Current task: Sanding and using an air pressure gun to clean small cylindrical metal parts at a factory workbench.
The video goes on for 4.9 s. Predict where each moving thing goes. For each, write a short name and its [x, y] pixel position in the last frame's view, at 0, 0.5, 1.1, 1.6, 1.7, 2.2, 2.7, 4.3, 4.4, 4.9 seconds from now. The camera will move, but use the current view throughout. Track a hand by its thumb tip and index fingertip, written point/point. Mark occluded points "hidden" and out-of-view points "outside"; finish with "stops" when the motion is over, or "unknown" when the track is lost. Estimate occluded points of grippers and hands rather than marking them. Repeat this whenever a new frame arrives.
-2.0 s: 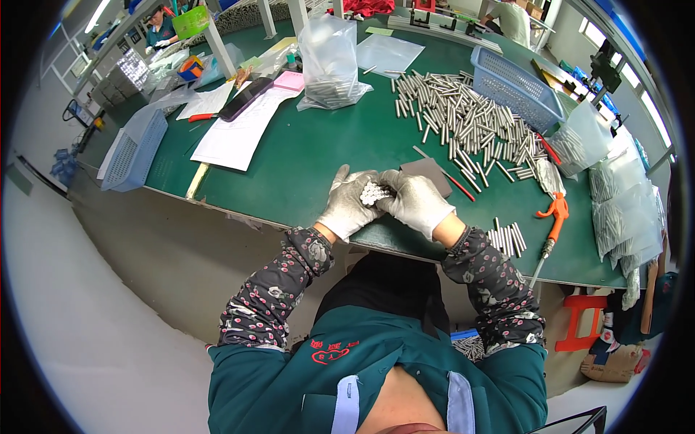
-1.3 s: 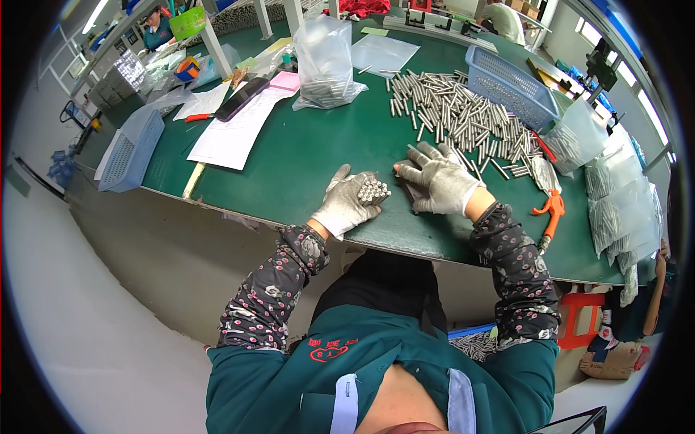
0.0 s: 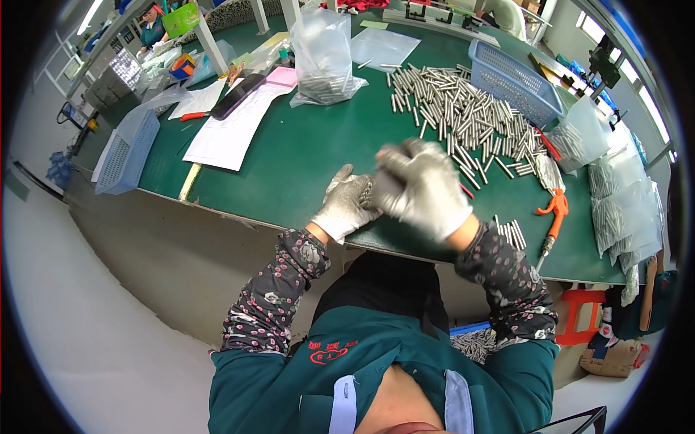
bundle of small metal cylinders: [366, 195] [370, 194] [393, 199] [387, 198] [387, 198] [385, 196] [386, 199] hidden [388, 198] [385, 199]
gray-brown sanding block: [393, 182] [396, 181] [428, 176] [428, 176] [428, 176] [422, 177] [427, 176] [402, 196] [444, 165] [431, 191]
left hand: [379, 203]/[380, 183] [383, 210]/[380, 186] [402, 220]/[402, 187] [401, 225]/[400, 183] [401, 225]/[400, 181] [397, 218]/[398, 190] [397, 218]/[402, 189] [395, 222]/[397, 193] stops
right hand: [386, 190]/[390, 168] [394, 176]/[398, 163] [404, 211]/[405, 191] [398, 211]/[403, 194] [397, 211]/[402, 194] [419, 188]/[424, 173] [415, 201]/[423, 163] [419, 191]/[427, 163] [425, 183]/[431, 156] [424, 206]/[431, 177]

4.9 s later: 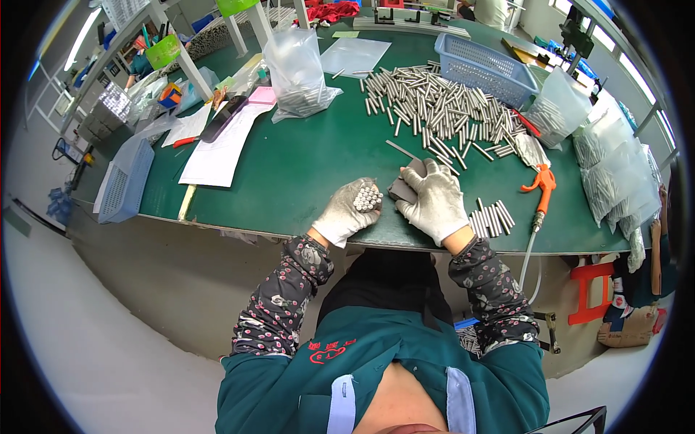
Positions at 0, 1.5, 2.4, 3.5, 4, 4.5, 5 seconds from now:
right hand: [405, 199]/[407, 170] [373, 202]/[375, 190] [379, 188]/[379, 180] [380, 187]/[378, 184] [392, 187]/[389, 184] [448, 166]/[443, 160] [538, 197]/[552, 207]

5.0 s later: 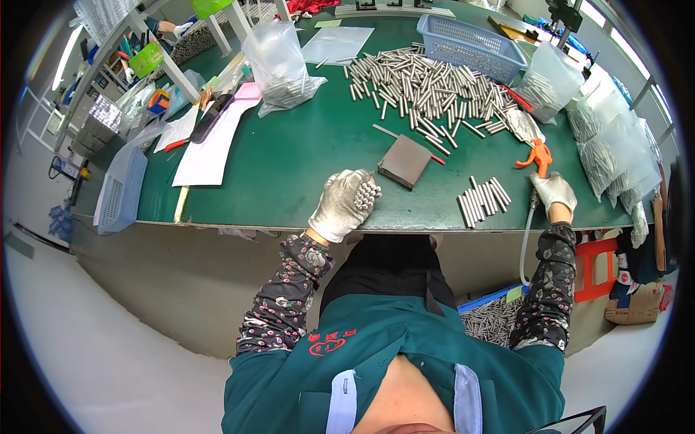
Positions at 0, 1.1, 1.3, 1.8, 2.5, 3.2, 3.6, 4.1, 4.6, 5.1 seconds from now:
bundle of small metal cylinders: [366, 195] [369, 197] [369, 197] [369, 199] [369, 199] [368, 199] [363, 190] [354, 178] stops
orange air pressure gun: [540, 157] [486, 296] [478, 272] [470, 249] [459, 245] [462, 252] [492, 208] [536, 146] [527, 149] [525, 150]
left hand: [372, 200]/[371, 178] [376, 196]/[375, 183] [376, 197]/[374, 183] [377, 197]/[373, 182] [373, 198]/[374, 182] [373, 197]/[373, 182] [373, 201]/[369, 175] [370, 195]/[362, 165] stops
right hand: [535, 174]/[550, 183] [485, 329]/[460, 300] [470, 297]/[465, 277] [467, 270]/[471, 256] [459, 263]/[462, 252] [462, 269]/[467, 257] [486, 231]/[486, 229] [534, 165]/[535, 152] [537, 162]/[542, 150] [511, 153]/[514, 130]

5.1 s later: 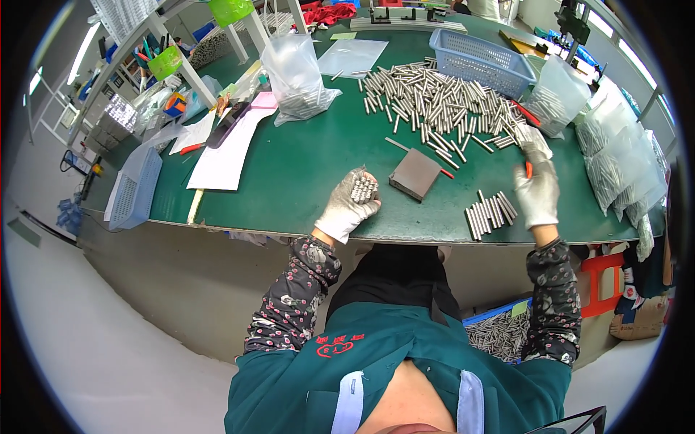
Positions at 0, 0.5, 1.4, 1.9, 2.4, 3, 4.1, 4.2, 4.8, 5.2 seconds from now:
gray-brown sanding block: [415, 174] [415, 174] [415, 174] [415, 174] [415, 174] [403, 175] [393, 176] [394, 161] [367, 181] [381, 151]
left hand: [380, 205]/[373, 178] [380, 212]/[369, 178] [378, 207]/[366, 175] [375, 214]/[367, 178] [371, 215]/[365, 176] [372, 215]/[367, 168] [375, 213]/[364, 161] [374, 213]/[362, 160] [378, 210]/[351, 152] [379, 207]/[353, 151]
right hand: [520, 168]/[523, 146] [380, 200]/[378, 188] [373, 194]/[373, 182] [376, 200]/[371, 189] [370, 197]/[365, 185] [397, 183]/[406, 154] [391, 190]/[397, 158] [391, 184]/[393, 153] [377, 192]/[370, 169] [375, 180]/[371, 159]

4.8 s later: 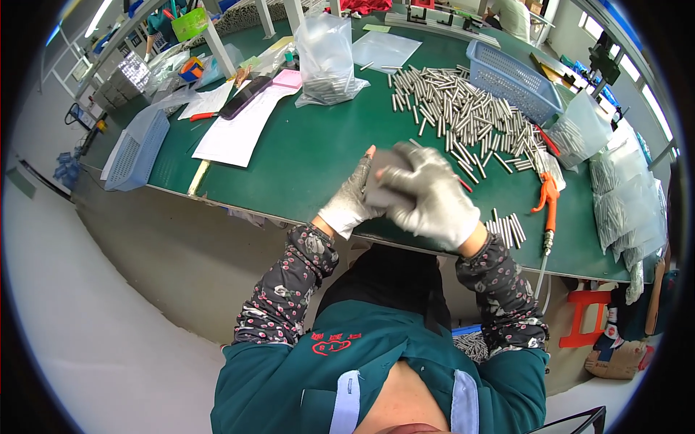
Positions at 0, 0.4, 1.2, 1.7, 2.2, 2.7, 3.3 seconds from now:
bundle of small metal cylinders: [375, 190] [376, 191] [372, 188] [370, 186] [386, 289] [397, 298] [401, 294]
gray-brown sanding block: [391, 180] [410, 153] [437, 178] stops
left hand: [391, 211]/[373, 147] [395, 208]/[375, 147] [380, 204]/[377, 167] [349, 220]/[340, 183] [355, 233]/[343, 200] [409, 317]/[401, 277] [410, 307]/[399, 282]
right hand: [398, 194]/[395, 168] [398, 180]/[397, 159] [344, 198]/[358, 167] [359, 186]/[368, 186] [384, 249]/[381, 261] [396, 281]/[390, 281] [399, 276]/[394, 275]

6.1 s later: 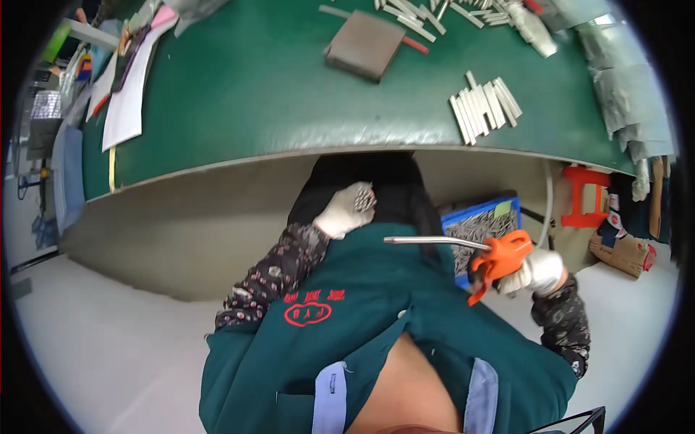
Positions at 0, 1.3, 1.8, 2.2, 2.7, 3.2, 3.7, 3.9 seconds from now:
bundle of small metal cylinders: [365, 200] [362, 216] stops
orange air pressure gun: [503, 256] [444, 207] [448, 221] [446, 217] [438, 214] [442, 210] [447, 208] [449, 211]
left hand: [371, 215]/[372, 196] [367, 232]/[371, 212] [365, 232]/[368, 215] [367, 233]/[370, 209] [367, 234]/[370, 213] stops
right hand: [493, 295]/[471, 269] [455, 233]/[462, 217] [461, 237]/[470, 227] [459, 234]/[471, 222] [451, 239]/[457, 220] [455, 231]/[466, 219] [456, 234]/[464, 219] [456, 240]/[467, 224]

